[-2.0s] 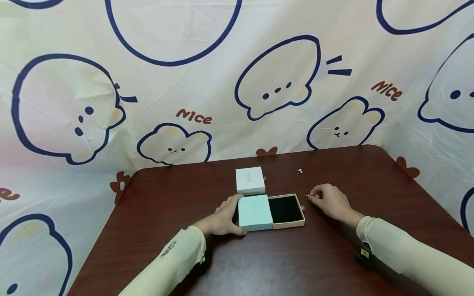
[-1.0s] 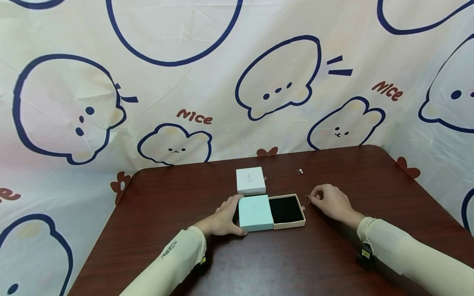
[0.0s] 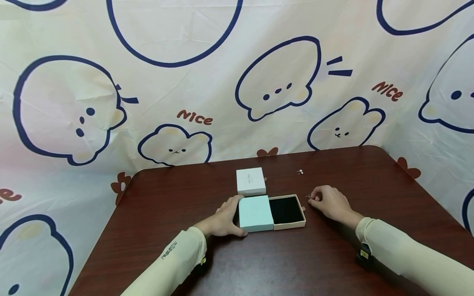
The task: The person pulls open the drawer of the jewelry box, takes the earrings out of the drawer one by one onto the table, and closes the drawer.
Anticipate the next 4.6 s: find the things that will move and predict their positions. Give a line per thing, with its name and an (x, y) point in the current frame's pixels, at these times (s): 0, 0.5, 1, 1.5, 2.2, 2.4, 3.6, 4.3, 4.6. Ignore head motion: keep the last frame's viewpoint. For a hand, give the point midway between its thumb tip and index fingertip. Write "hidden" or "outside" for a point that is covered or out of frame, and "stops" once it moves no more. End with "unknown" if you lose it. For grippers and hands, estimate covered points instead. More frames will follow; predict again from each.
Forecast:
right hand: (305, 200) (306, 200) (306, 197) (304, 196) (299, 201) (299, 202) (297, 206) stops

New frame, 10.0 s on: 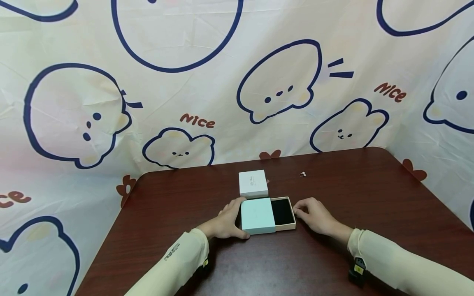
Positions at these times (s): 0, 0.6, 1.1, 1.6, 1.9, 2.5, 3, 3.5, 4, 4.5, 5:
right hand: (289, 212) (287, 212) (286, 212) (284, 212) (283, 212) (280, 213) (278, 213) (276, 214) (275, 214) stops

